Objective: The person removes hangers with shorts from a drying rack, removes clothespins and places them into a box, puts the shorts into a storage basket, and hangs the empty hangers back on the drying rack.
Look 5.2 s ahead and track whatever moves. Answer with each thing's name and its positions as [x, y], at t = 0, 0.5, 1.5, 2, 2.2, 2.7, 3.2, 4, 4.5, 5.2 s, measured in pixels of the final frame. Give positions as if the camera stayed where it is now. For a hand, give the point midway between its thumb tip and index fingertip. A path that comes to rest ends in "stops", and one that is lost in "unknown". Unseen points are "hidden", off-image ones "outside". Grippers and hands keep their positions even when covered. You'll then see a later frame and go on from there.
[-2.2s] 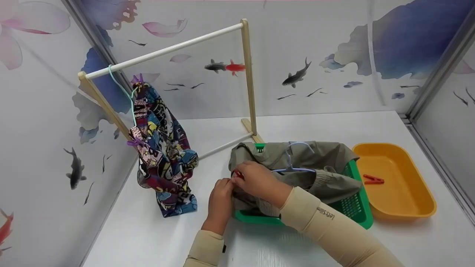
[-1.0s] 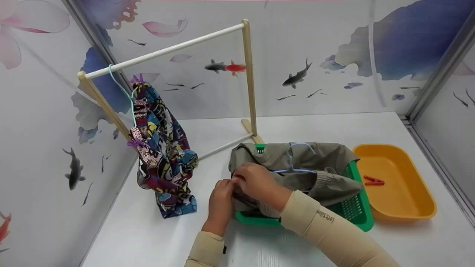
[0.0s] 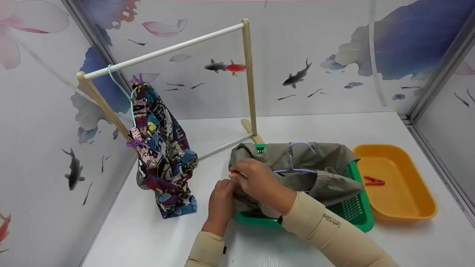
red clothespin: [238, 173] [242, 171] [263, 180] [277, 187] [281, 188] [293, 193] [315, 189] [347, 166] [359, 155] [369, 146]
right hand: [235, 174] [242, 172] [262, 182] [274, 187] [278, 189] [290, 194] [313, 190] [344, 171] [355, 160] [365, 150]

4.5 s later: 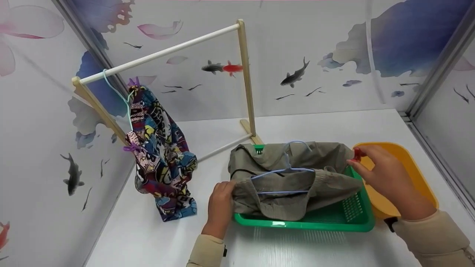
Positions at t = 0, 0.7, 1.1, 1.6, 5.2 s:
red clothespin: [358, 154] [368, 145] [370, 146] [373, 148] hidden
right hand: [354, 160] [364, 149] [365, 149] [368, 154] unknown

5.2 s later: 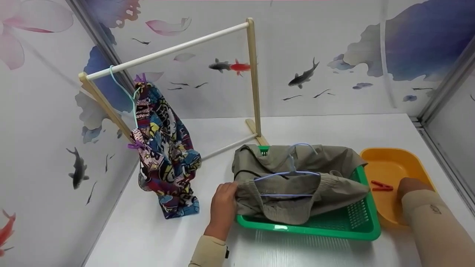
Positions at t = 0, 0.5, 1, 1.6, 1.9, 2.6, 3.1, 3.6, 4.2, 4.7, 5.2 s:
blue wire hanger: [292, 179] [292, 179] [292, 179] [292, 179] [292, 179] [292, 179] [292, 179] [293, 181] [296, 181] [302, 180] [308, 179]
left hand: [240, 187] [240, 187] [241, 187] [240, 187] [240, 187] [240, 187] [241, 188] [240, 188] [244, 186] [254, 180] [263, 177]

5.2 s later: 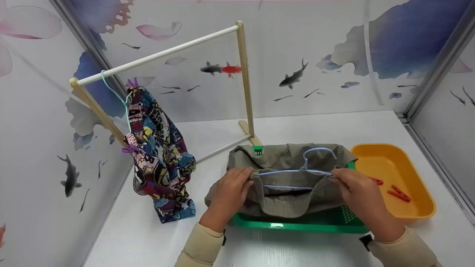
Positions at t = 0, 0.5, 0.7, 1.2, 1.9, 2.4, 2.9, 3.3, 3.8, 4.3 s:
blue wire hanger: [301, 176] [308, 174] [311, 173] [319, 171] [325, 167] [339, 163] [338, 164] [329, 168] [319, 172] [313, 174]
left hand: [257, 176] [258, 173] [257, 171] [253, 168] [238, 160] [235, 160] [246, 167] [252, 175] [256, 188] [259, 192]
right hand: [334, 178] [340, 176] [343, 175] [351, 175] [358, 172] [367, 170] [367, 172] [359, 175] [349, 179] [344, 178]

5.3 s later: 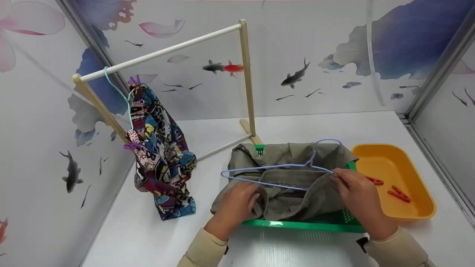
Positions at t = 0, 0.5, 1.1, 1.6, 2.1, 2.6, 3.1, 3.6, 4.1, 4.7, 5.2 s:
blue wire hanger: [304, 174] [302, 174] [299, 177] [294, 177] [287, 177] [281, 176] [272, 176] [267, 175] [257, 173] [254, 165] [245, 154]
left hand: [263, 191] [253, 174] [249, 177] [244, 180] [237, 179] [232, 179] [225, 181] [220, 179] [210, 178] [209, 179] [204, 178]
right hand: [335, 176] [332, 176] [329, 177] [325, 177] [323, 180] [325, 183] [329, 185] [331, 187] [336, 188] [336, 195] [331, 206]

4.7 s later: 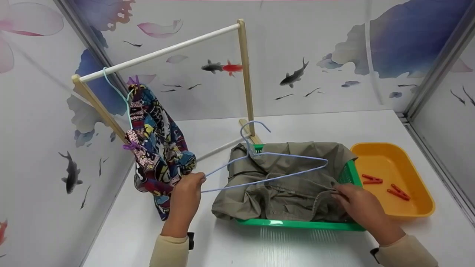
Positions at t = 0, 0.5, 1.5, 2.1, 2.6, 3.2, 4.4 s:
blue wire hanger: [253, 164] [244, 154] [223, 139] [213, 134] [204, 127] [206, 123] [217, 112]
left hand: [208, 179] [203, 177] [193, 176] [190, 176] [189, 175] [204, 169] [234, 152]
right hand: [335, 194] [330, 205] [342, 199] [365, 193] [361, 195] stops

